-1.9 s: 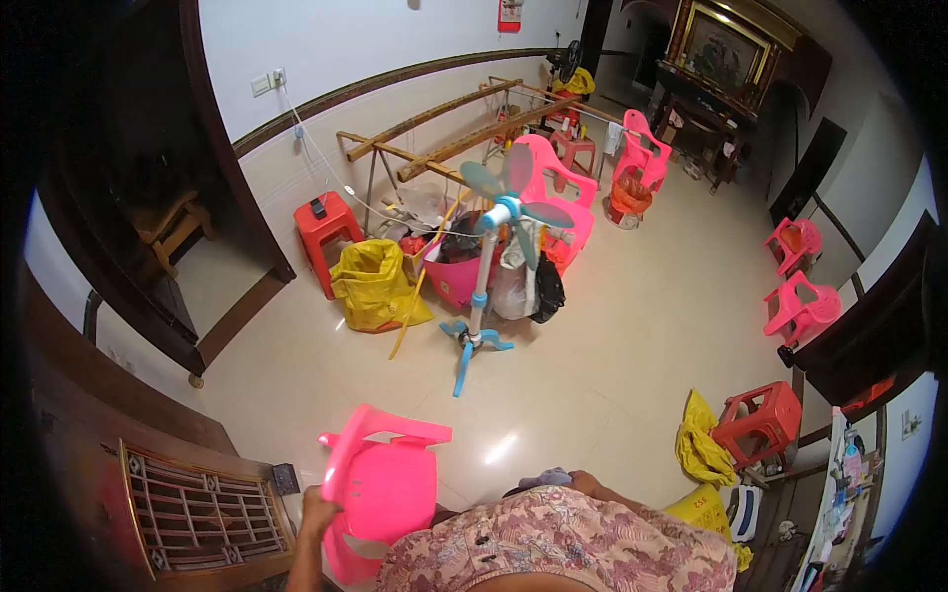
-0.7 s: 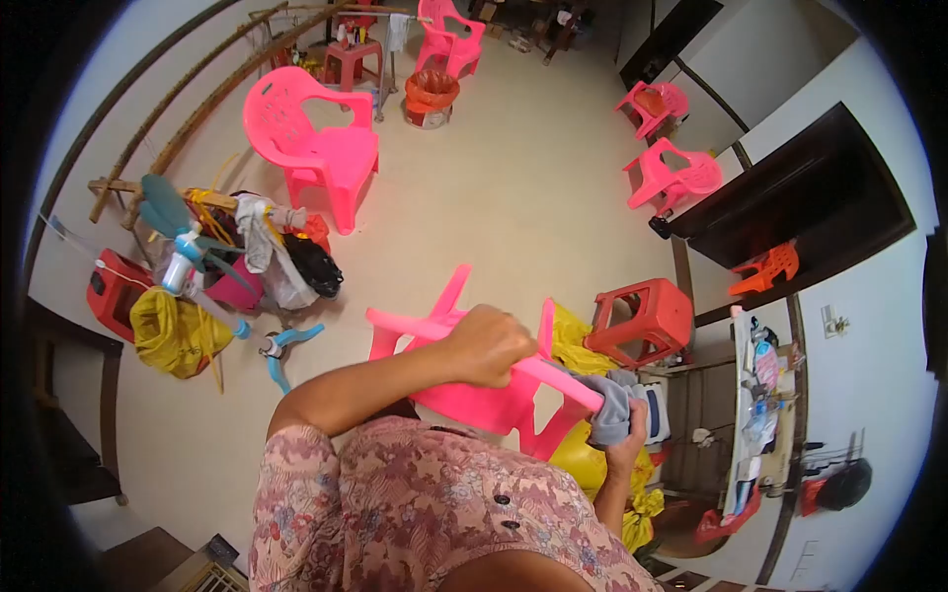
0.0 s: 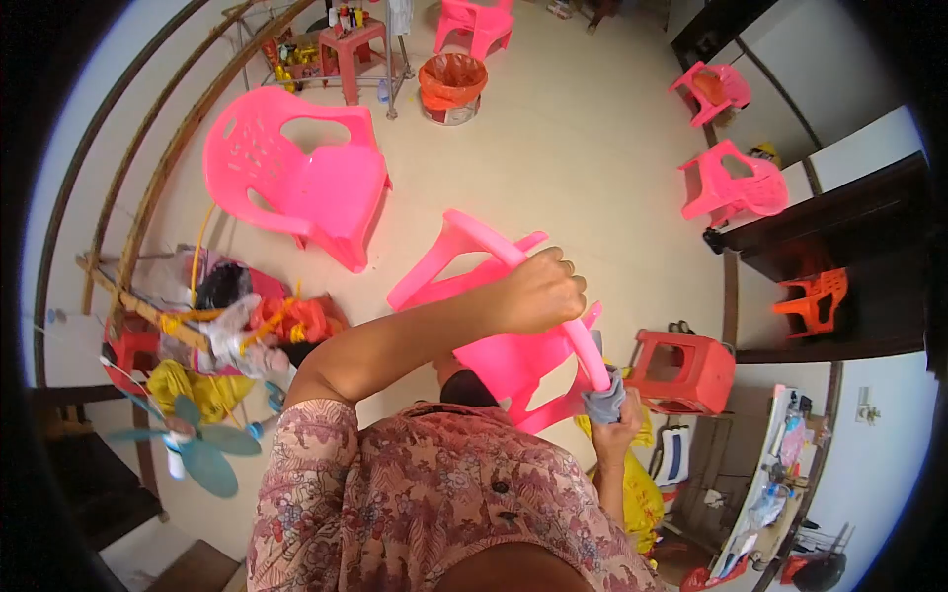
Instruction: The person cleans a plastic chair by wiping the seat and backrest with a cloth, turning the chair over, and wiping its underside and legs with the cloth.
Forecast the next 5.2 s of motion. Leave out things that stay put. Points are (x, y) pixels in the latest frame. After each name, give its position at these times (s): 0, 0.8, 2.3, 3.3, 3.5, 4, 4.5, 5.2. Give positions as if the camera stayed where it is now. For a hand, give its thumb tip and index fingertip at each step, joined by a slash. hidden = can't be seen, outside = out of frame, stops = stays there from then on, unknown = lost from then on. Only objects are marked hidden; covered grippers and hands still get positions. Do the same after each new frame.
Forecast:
pink plastic chair: (504, 340) (528, 97) (489, 117) (473, 109) (472, 111) (470, 97) (484, 99) (478, 110)
grey-blue cloth: (604, 400) (537, 145) (484, 151) (484, 111) (473, 89) (492, 105) (472, 88) (475, 90)
left hand: (555, 299)/(557, 298) (504, 87)/(509, 82) (456, 72)/(463, 89) (436, 68)/(437, 98) (429, 68)/(434, 100) (449, 87)/(448, 95) (451, 87)/(457, 90) (439, 95)/(445, 94)
right hand: (591, 389)/(612, 381) (526, 154)/(535, 151) (482, 143)/(488, 148) (455, 94)/(458, 95) (443, 75)/(447, 72) (479, 103)/(485, 100) (451, 85)/(453, 82) (452, 88)/(457, 82)

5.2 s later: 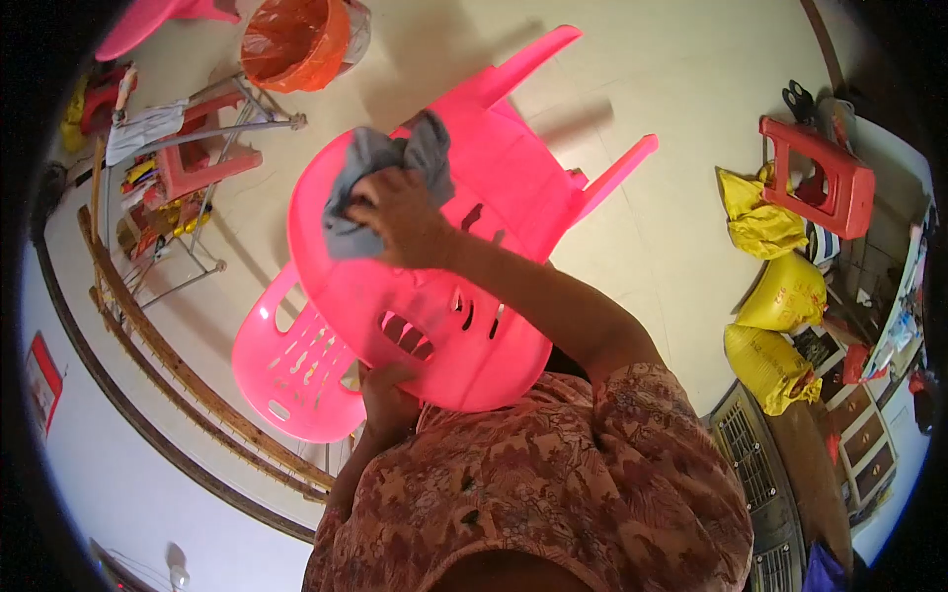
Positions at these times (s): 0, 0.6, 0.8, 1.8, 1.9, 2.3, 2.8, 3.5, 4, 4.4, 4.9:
pink plastic chair: (452, 229) (456, 231) (456, 230) (474, 202) (474, 198) (533, 189) (658, 185) (644, 167) (652, 162) (650, 182) (598, 250)
grey-blue cloth: (385, 178) (473, 128) (457, 148) (553, 208) (550, 217) (589, 260) (684, 313) (609, 323) (611, 210) (606, 236) (588, 276)
left hand: (414, 370)/(392, 309) (407, 374)/(385, 309) (403, 372)/(387, 315) (398, 354)/(390, 287) (396, 350)/(386, 285) (435, 327)/(429, 236) (535, 277)/(562, 174) (535, 107)/(597, 71) (653, 105)/(668, 69) (696, 187)/(705, 126) (591, 240)/(627, 219)
right hand: (367, 251)/(352, 227) (457, 174)/(461, 140) (457, 194)/(455, 168) (531, 238)/(533, 217) (528, 252)/(530, 230) (582, 288)/(572, 263) (693, 317)/(689, 307) (612, 329)/(611, 321) (568, 222)/(593, 208) (579, 235)/(596, 234) (582, 261)/(606, 266)

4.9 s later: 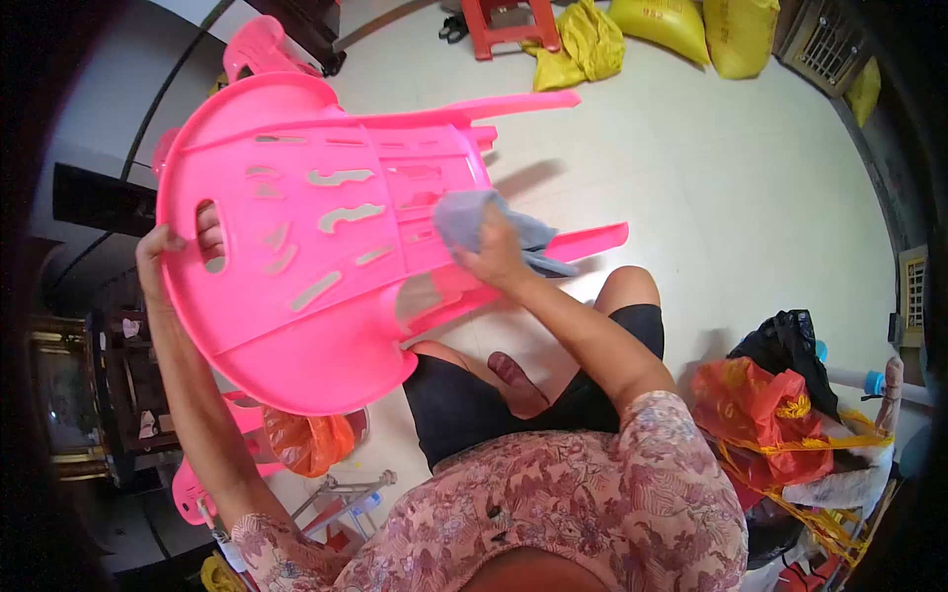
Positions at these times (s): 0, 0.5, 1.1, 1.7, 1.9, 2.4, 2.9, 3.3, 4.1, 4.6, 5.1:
pink plastic chair: (344, 215) (330, 263) (333, 304) (331, 317) (340, 317) (335, 311) (344, 303) (353, 297) (309, 358) (317, 363) (331, 337)
grey-blue cloth: (481, 226) (446, 222) (449, 231) (485, 290) (488, 319) (456, 190) (478, 296) (393, 288) (531, 269) (438, 202) (488, 310)
left hand: (178, 238)/(201, 208) (176, 315)/(195, 267) (188, 379)/(208, 291) (200, 385)/(217, 296) (203, 392)/(218, 299) (201, 395)/(220, 295) (197, 394)/(215, 294) (205, 401)/(221, 289) (197, 399)/(210, 305) (201, 390)/(221, 306) (192, 384)/(219, 282)
right hand: (449, 234)/(458, 202) (461, 249)/(445, 225) (423, 215)/(434, 194) (457, 317)/(459, 293) (466, 336)/(465, 312) (433, 147)/(455, 115) (454, 302)/(456, 280) (350, 380)/(308, 338) (558, 283)/(558, 258) (431, 241)/(422, 192) (480, 353)/(465, 319)

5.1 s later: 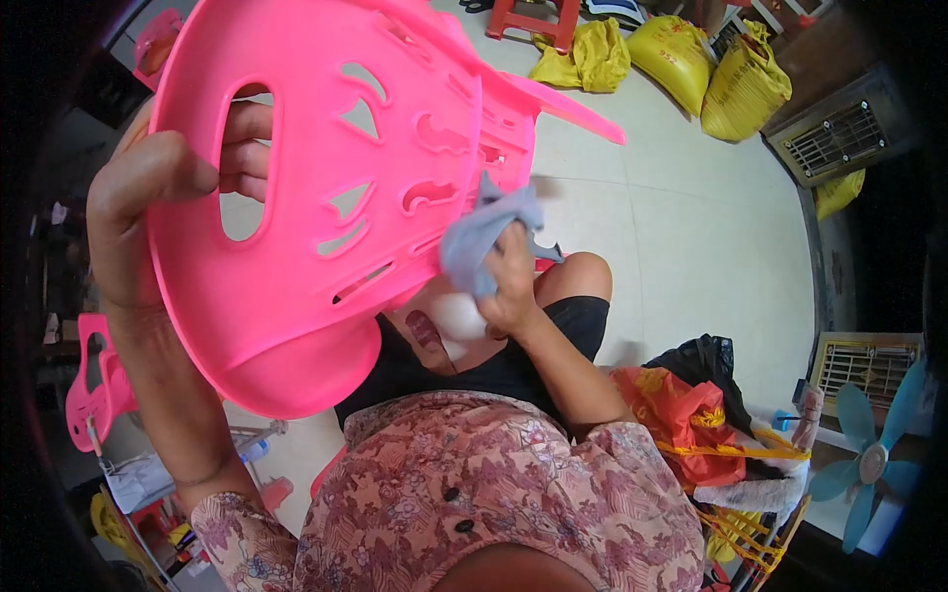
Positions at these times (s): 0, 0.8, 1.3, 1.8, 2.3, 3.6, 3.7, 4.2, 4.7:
pink plastic chair: (388, 175) (452, 168) (445, 166) (455, 164) (438, 151) (419, 150) (411, 151) (394, 156) (374, 136)
grey-blue cloth: (486, 237) (543, 118) (515, 129) (545, 147) (541, 151) (516, 232) (511, 225) (466, 108) (474, 51)
left hand: (183, 162)/(264, 77) (206, 185)/(278, 84) (192, 194)/(267, 93) (189, 185)/(268, 84) (187, 178)/(265, 85) (176, 158)/(251, 69) (163, 174)/(241, 76) (167, 183)/(240, 77) (174, 167)/(244, 77)
right hand: (462, 279)/(461, 239) (482, 140)/(517, 104) (456, 153)/(487, 126) (510, 155)/(521, 136) (506, 155)/(514, 135) (498, 259)/(498, 246) (501, 244)/(499, 231) (430, 58)/(430, 25) (427, 51)/(432, 21)

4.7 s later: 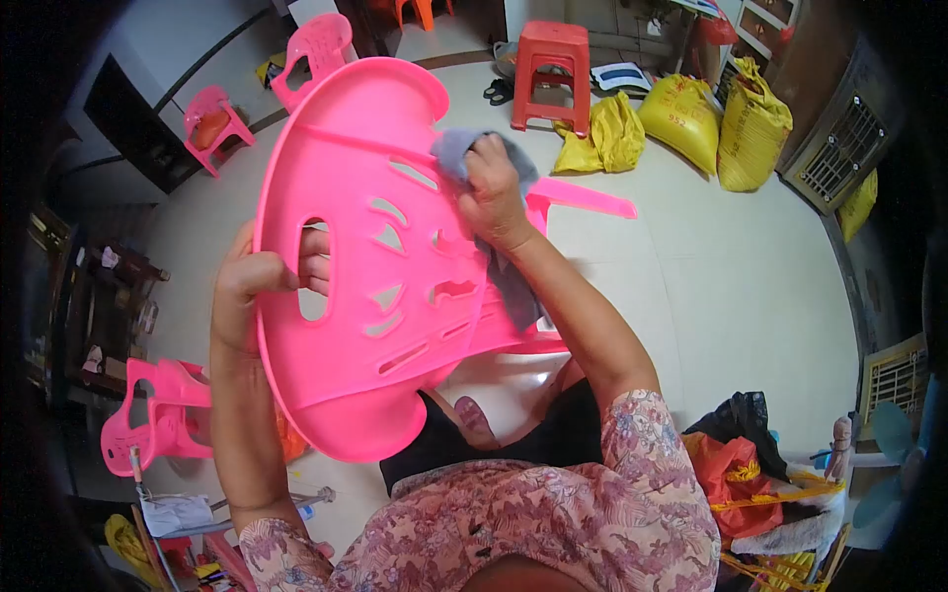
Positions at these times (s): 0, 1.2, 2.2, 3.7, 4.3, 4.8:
pink plastic chair: (415, 266) (453, 262) (438, 280) hidden (414, 285) (392, 279)
grey-blue cloth: (486, 178) (499, 183) (522, 322) hidden (582, 233) (545, 165)
right hand: (450, 181)/(450, 155) (436, 180)/(456, 166) (497, 334)/(519, 331) unknown

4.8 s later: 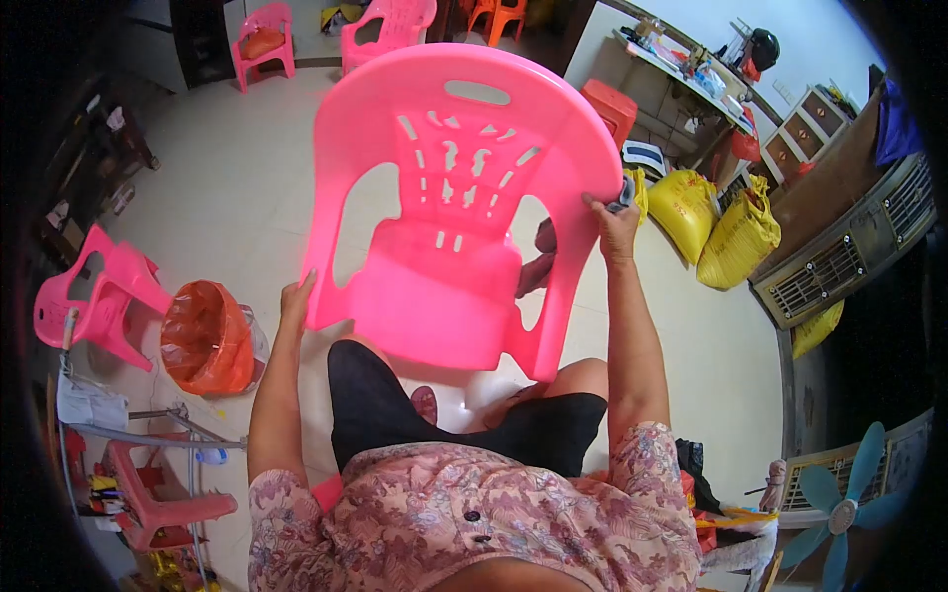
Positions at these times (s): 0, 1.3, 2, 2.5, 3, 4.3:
pink plastic chair: (447, 237) (473, 275) (474, 260) (482, 246) (489, 254) (493, 270)
grey-blue cloth: (619, 197) (558, 192) (362, 247) (415, 181) (582, 156) (595, 294)
left hand: (312, 271)/(316, 290) (348, 235)/(358, 257) (340, 242)/(360, 264) (373, 246)/(367, 252) (373, 248)/(367, 254) (396, 252)/(387, 212)
right hand: (587, 198)/(602, 180) (610, 120)/(591, 119) (362, 259)/(364, 237) (415, 185)/(416, 167) (585, 139)/(608, 141) (606, 278)/(614, 274)

